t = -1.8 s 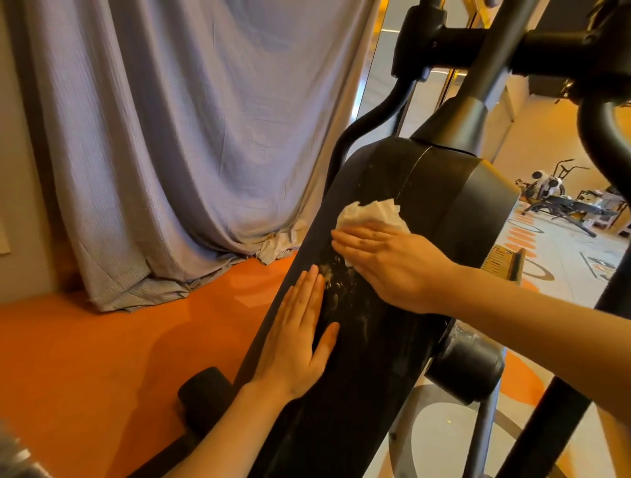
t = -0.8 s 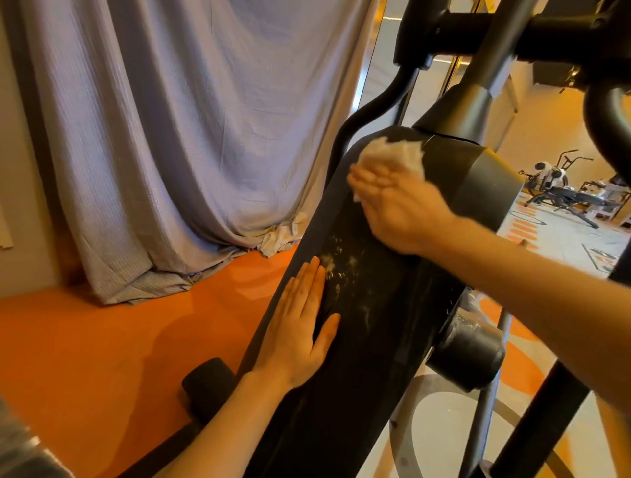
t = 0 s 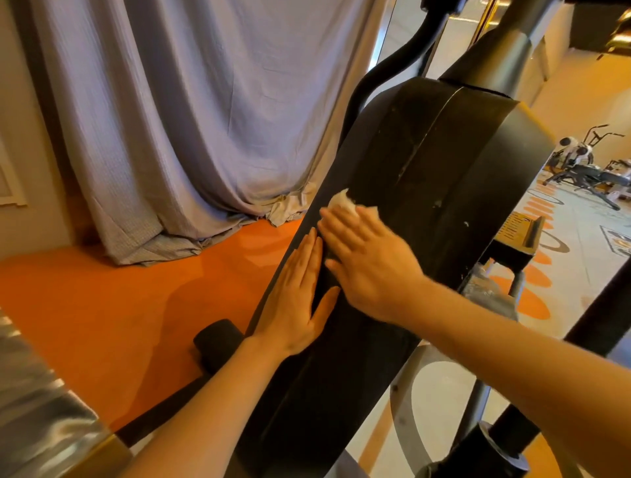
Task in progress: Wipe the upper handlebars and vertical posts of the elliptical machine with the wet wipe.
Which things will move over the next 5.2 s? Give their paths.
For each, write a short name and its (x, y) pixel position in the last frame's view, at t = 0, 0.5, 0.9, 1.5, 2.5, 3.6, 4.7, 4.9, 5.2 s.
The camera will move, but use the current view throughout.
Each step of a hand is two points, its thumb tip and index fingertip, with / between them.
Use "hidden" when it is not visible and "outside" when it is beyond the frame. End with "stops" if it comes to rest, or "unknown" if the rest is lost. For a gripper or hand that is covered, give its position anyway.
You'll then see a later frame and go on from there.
white wet wipe: (344, 204) (372, 163) (343, 225) (338, 237) (356, 230) (328, 210) (349, 214) (350, 203) (343, 194)
left hand: (339, 284)/(320, 236) (327, 305)/(309, 251) (327, 320)/(304, 258) (322, 331)/(303, 263) stops
right hand: (325, 249)/(318, 209) (354, 207)/(345, 173) (350, 269)/(330, 240) (343, 283)/(324, 254) (375, 228)/(352, 203) (315, 259)/(323, 213) (344, 267)/(348, 227) (341, 258)/(347, 217) (333, 244)/(334, 196)

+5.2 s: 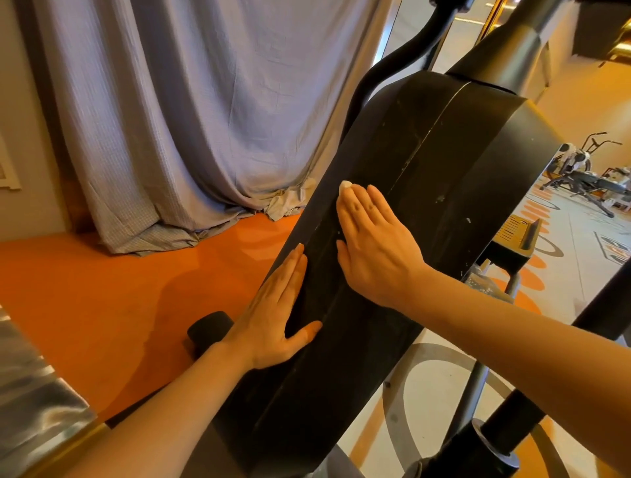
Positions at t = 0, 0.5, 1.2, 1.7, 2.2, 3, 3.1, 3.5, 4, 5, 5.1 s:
white wet wipe: (345, 185) (344, 178) (349, 214) (323, 233) (341, 207) (279, 293) (293, 277) (286, 343) (269, 328) (293, 217) (270, 259)
left hand: (323, 321)/(306, 252) (323, 321)/(306, 252) (320, 320)/(303, 252) (320, 318)/(302, 253) (313, 319)/(302, 255) (270, 336)/(269, 289) (272, 339)/(269, 287) (278, 342)/(286, 291) (265, 354)/(273, 293) (283, 368)/(287, 322) (284, 364)/(290, 319)
right hand: (334, 235)/(336, 187) (329, 226)/(335, 179) (340, 276)/(350, 228) (326, 286)/(327, 242) (338, 261)/(339, 220) (288, 353)/(284, 318) (307, 325)/(300, 289) (287, 414)/(284, 370) (271, 389)/(272, 349) (281, 248)/(291, 239) (255, 293)/(267, 283)

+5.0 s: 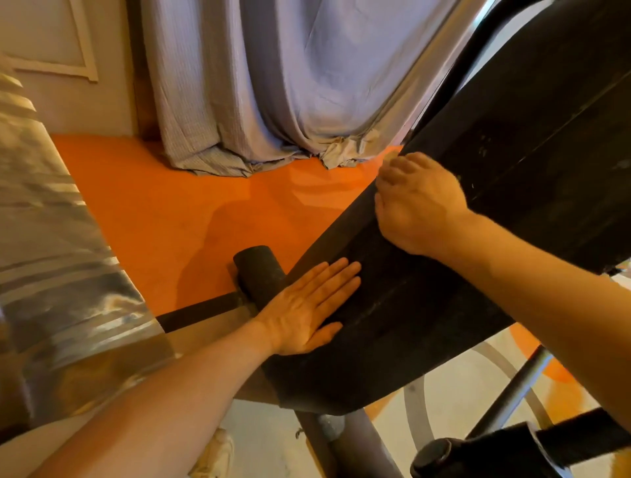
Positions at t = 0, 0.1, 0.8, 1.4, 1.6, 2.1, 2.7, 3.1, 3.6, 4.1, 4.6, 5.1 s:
white wet wipe: (390, 157) (350, 200) (401, 157) (433, 118) (475, 74) (537, 107) (460, 171) (464, 168) (472, 146) (488, 150) (431, 224) (482, 293)
left hand: (344, 316)/(359, 271) (345, 313)/(362, 269) (343, 313)/(359, 268) (341, 312)/(359, 266) (349, 307)/(362, 261) (373, 287)/(379, 242) (373, 288)/(379, 244) (373, 286)/(380, 242) (373, 286)/(379, 241) (372, 287)/(378, 243) (375, 286)/(378, 242) (412, 277)/(424, 232)
right hand: (370, 189)/(378, 183) (330, 233)/(339, 227) (386, 193)/(385, 161) (396, 171)/(413, 122) (428, 120)/(456, 83) (502, 171)/(515, 124) (453, 225)/(450, 194) (464, 223)/(458, 190) (467, 204)/(463, 170) (484, 203)/(475, 168) (441, 286)/(427, 241) (437, 346)/(465, 299)

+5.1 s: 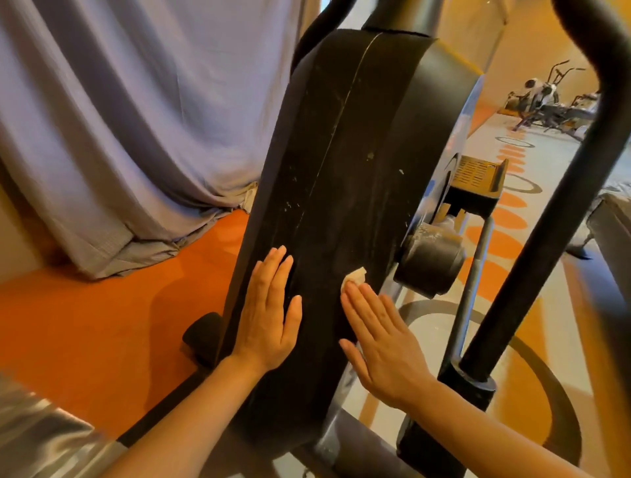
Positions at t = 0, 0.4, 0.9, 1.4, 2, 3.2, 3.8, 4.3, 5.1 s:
white wet wipe: (354, 279) (433, 112) (392, 177) (381, 200) (430, 221) (427, 234) (415, 225) (418, 224) (417, 235)
left hand: (297, 291)/(290, 252) (314, 266)/(305, 228) (329, 252)/(321, 213) (333, 235)/(328, 193) (378, 228)/(375, 183) (377, 226)/(375, 185) (377, 225)/(375, 183) (376, 228)/(376, 184) (378, 233)/(376, 189)
right hand: (340, 337)/(343, 290) (380, 175)/(415, 126) (374, 241)/(382, 191) (391, 257)/(375, 215) (429, 273)/(414, 244) (432, 259)/(427, 223) (424, 265)/(425, 226) (427, 260)/(421, 232) (422, 240)/(423, 239)

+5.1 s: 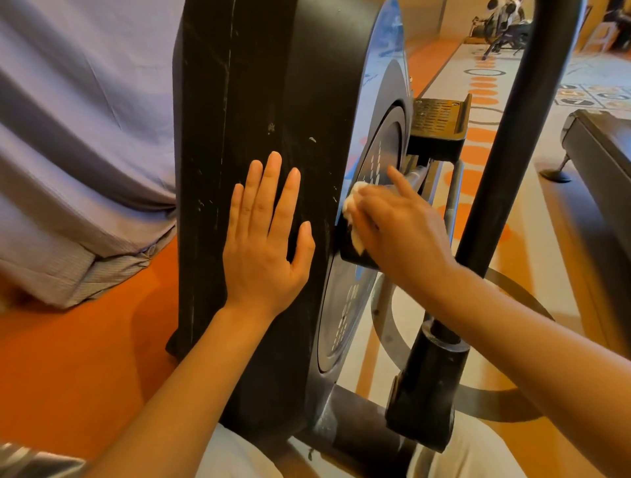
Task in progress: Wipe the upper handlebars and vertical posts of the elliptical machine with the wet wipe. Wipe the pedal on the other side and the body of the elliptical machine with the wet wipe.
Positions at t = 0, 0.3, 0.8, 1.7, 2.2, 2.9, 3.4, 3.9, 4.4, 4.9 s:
white wet wipe: (354, 207) (353, 210) (352, 209) (356, 198) (358, 193) (356, 205) (374, 199) (518, 83) outside outside
left hand: (303, 216)/(288, 168) (302, 216)/(287, 167) (302, 215)/(287, 168) (303, 217)/(287, 170) (305, 224)/(291, 171) (314, 206)/(338, 123) (307, 204)/(326, 120) (396, 67)/outside outside outside
right hand: (359, 212)/(362, 210) (356, 237)/(355, 216) (349, 240)/(343, 232) (342, 235)/(341, 234) (343, 224)/(348, 228) (354, 222)/(354, 214) (372, 195)/(370, 197) (523, 64)/(499, 74) outside outside

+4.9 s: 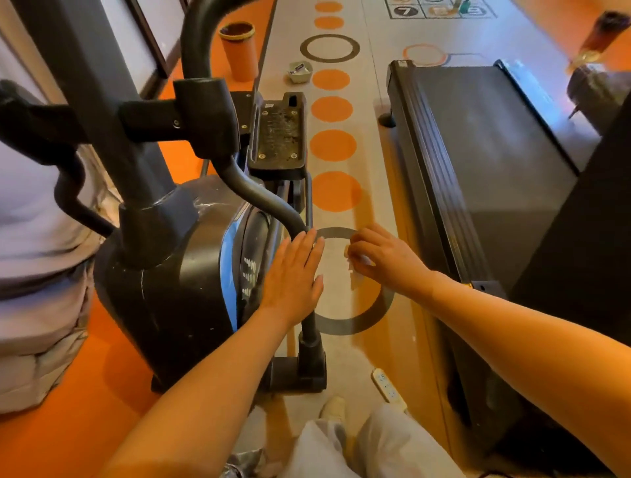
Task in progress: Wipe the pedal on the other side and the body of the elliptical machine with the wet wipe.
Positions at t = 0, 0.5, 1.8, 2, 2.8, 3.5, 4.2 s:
white wet wipe: (351, 258) hidden (312, 126) (300, 130) (263, 151) (251, 174) hidden
left hand: (321, 274)/(318, 235) (352, 218)/(350, 182) (293, 149)/(267, 134) (281, 153)/(257, 143) (268, 169)/(237, 167) (259, 188)/(236, 193) (237, 214)/(220, 216)
right hand: (354, 264)/(350, 253) (388, 220)/(384, 207) (307, 115)/(301, 120) (289, 118)/(289, 119) (255, 148)/(251, 149) (246, 173)/(246, 173) (225, 209)/(205, 213)

